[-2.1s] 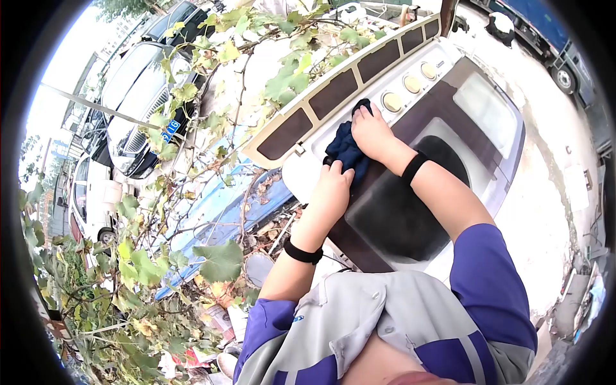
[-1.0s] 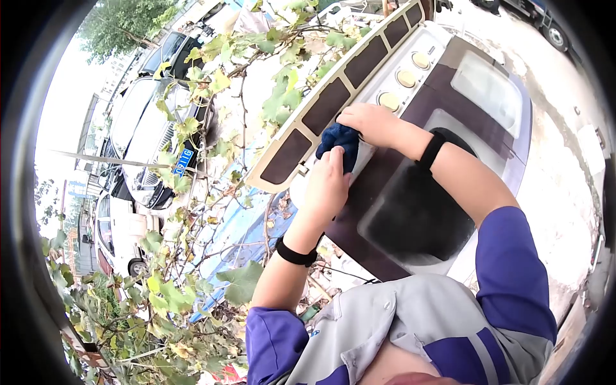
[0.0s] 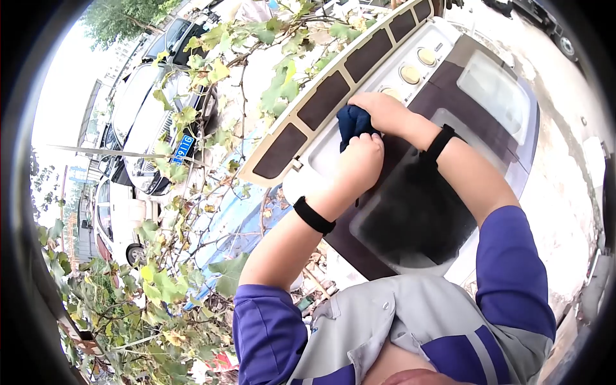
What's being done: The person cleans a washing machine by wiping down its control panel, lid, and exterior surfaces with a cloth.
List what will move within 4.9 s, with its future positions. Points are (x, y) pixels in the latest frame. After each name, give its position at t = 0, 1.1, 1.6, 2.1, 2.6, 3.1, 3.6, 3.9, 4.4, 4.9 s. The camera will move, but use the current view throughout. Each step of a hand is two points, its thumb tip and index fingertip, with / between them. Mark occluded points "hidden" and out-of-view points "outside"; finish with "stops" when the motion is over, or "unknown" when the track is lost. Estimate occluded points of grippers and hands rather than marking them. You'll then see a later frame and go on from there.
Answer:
dark blue cloth: (355, 122) (390, 133) (381, 136) (381, 136) (375, 136) (369, 163) (383, 137) (383, 157) (367, 178) (405, 127)
left hand: (368, 158)/(371, 143) (378, 172)/(383, 139) (387, 174)/(391, 149) (387, 175)/(389, 148) (391, 167)/(389, 145) (372, 197)/(375, 170) (383, 173)/(382, 149) (371, 181)/(374, 156) (355, 192)/(359, 174) (401, 153)/(394, 137)
right hand: (369, 113)/(352, 104) (405, 125)/(395, 119) (384, 124)/(385, 121) (385, 124)/(375, 114) (374, 116)/(371, 110) (384, 146)/(384, 141) (390, 118)/(390, 115) (386, 136)/(389, 132) (370, 166)/(364, 152) (401, 115)/(408, 102)

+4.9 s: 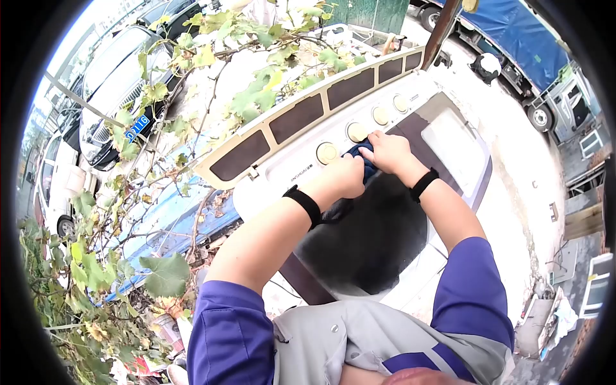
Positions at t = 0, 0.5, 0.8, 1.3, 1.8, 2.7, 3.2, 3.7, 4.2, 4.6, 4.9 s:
dark blue cloth: (365, 162) (364, 162) (388, 138) (376, 145) (379, 144) (364, 153) (313, 199) (337, 179) (307, 196) (328, 159) (325, 173)
left hand: (357, 185)/(353, 169) (353, 190)/(348, 173) (376, 158)/(371, 147) (366, 167)/(363, 160) (370, 165)/(364, 157) (358, 178)/(356, 171) (296, 223)/(298, 214) (323, 202)/(325, 187) (306, 228)/(309, 218) (310, 179)/(311, 171) (313, 194)/(315, 183)
right hand: (364, 150)/(374, 140) (362, 153)/(373, 141) (385, 125)/(401, 121) (379, 132)/(390, 131) (377, 131)/(390, 129) (370, 144)/(378, 144) (323, 186)/(334, 186) (343, 167)/(353, 155) (319, 195)/(325, 187) (337, 147)/(337, 136) (329, 169)/(328, 161)

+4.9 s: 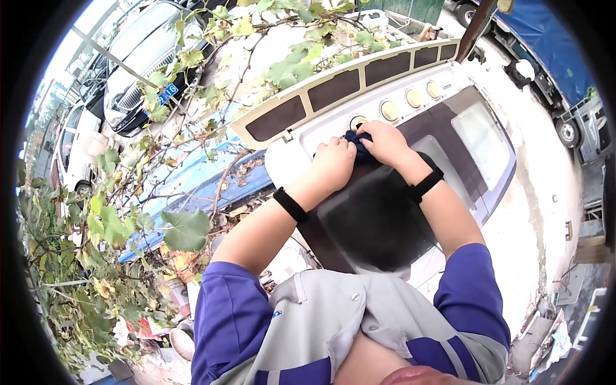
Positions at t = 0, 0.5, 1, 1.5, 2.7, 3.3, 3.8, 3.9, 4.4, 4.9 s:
dark blue cloth: (357, 144) (366, 144) (367, 157) (364, 160) (363, 149) (363, 149) (363, 153) stops
left hand: (343, 163)/(346, 153) (350, 178)/(360, 152) (347, 183)/(356, 164) (325, 173)/(348, 157) (354, 180)/(370, 158) (351, 184)/(366, 162) (349, 187)/(366, 168) stops
right hand: (361, 141)/(360, 133) (368, 134)/(379, 125) (382, 148)/(388, 138) (386, 146)/(386, 137) (374, 121)/(376, 120) (363, 118)/(365, 117) (380, 128)/(382, 123) (379, 125)/(376, 118) (364, 121)/(369, 115) (367, 125)/(364, 120)

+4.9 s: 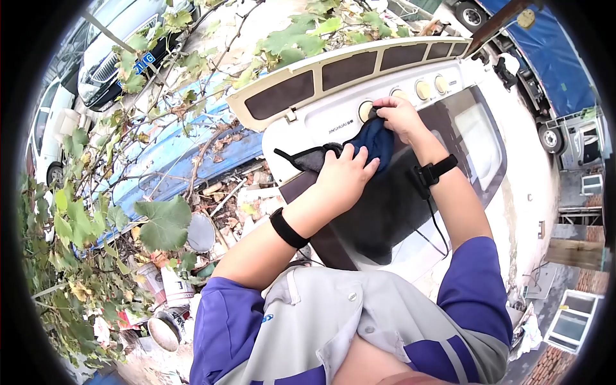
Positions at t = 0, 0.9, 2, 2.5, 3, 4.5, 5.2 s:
right hand: (377, 113)/(373, 106) (369, 112)/(376, 110) (373, 112)/(376, 109) (383, 118)/(382, 115) (386, 111)/(386, 106) (376, 133)/(380, 116) (381, 116)/(385, 115)

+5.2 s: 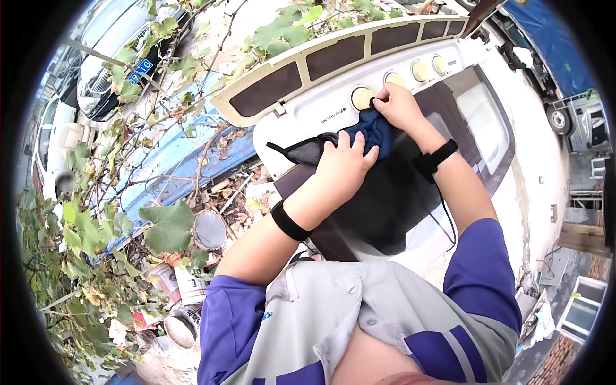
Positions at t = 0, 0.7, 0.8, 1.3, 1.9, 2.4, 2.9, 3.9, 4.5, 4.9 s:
dark blue cloth: (368, 132) (367, 127) (365, 122) (376, 125) (372, 110) (366, 115) (342, 121) (333, 125) (333, 86) (293, 131)
left hand: (353, 167)/(374, 147) (354, 166)/(373, 143) (351, 165)/(371, 140) (365, 161)/(384, 147) (374, 148)/(387, 125) (344, 141)/(348, 131) (319, 141)/(325, 136) (309, 153)/(309, 152) (321, 128)/(319, 127) (298, 182)/(298, 167)
right hand: (375, 101)/(380, 100) (371, 86)/(374, 81) (375, 79)/(377, 74) (388, 122)/(384, 103) (376, 88)/(372, 83) (376, 117)/(387, 112) (345, 143)/(357, 129) (338, 147)/(342, 141) (341, 100)/(348, 74) (304, 141)/(299, 123)

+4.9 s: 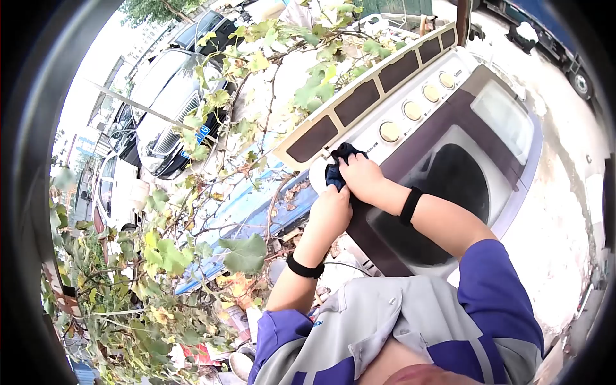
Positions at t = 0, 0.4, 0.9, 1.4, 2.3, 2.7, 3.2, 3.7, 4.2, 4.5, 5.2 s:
dark blue cloth: (338, 167) (322, 163) (295, 213) (401, 129) (396, 125) (392, 129) (369, 159) (403, 129) (388, 140) (423, 122) (423, 112)
left hand: (347, 206)/(345, 194) (319, 194)/(320, 174) (291, 242)/(290, 221) (394, 157)/(396, 141) (392, 152)/(390, 146) (390, 152)/(384, 146) (351, 171)/(351, 169) (400, 147)/(395, 146) (383, 161)/(383, 160) (422, 149)/(424, 137) (428, 136)/(425, 135)
right hand: (348, 175)/(342, 161) (338, 162)/(333, 151) (314, 210)/(302, 194) (416, 123)/(414, 110) (412, 129)/(406, 113) (409, 129)/(407, 124) (379, 170)/(375, 160) (419, 133)/(416, 123) (406, 146)/(404, 136) (439, 113)/(433, 107) (435, 113)/(437, 112)

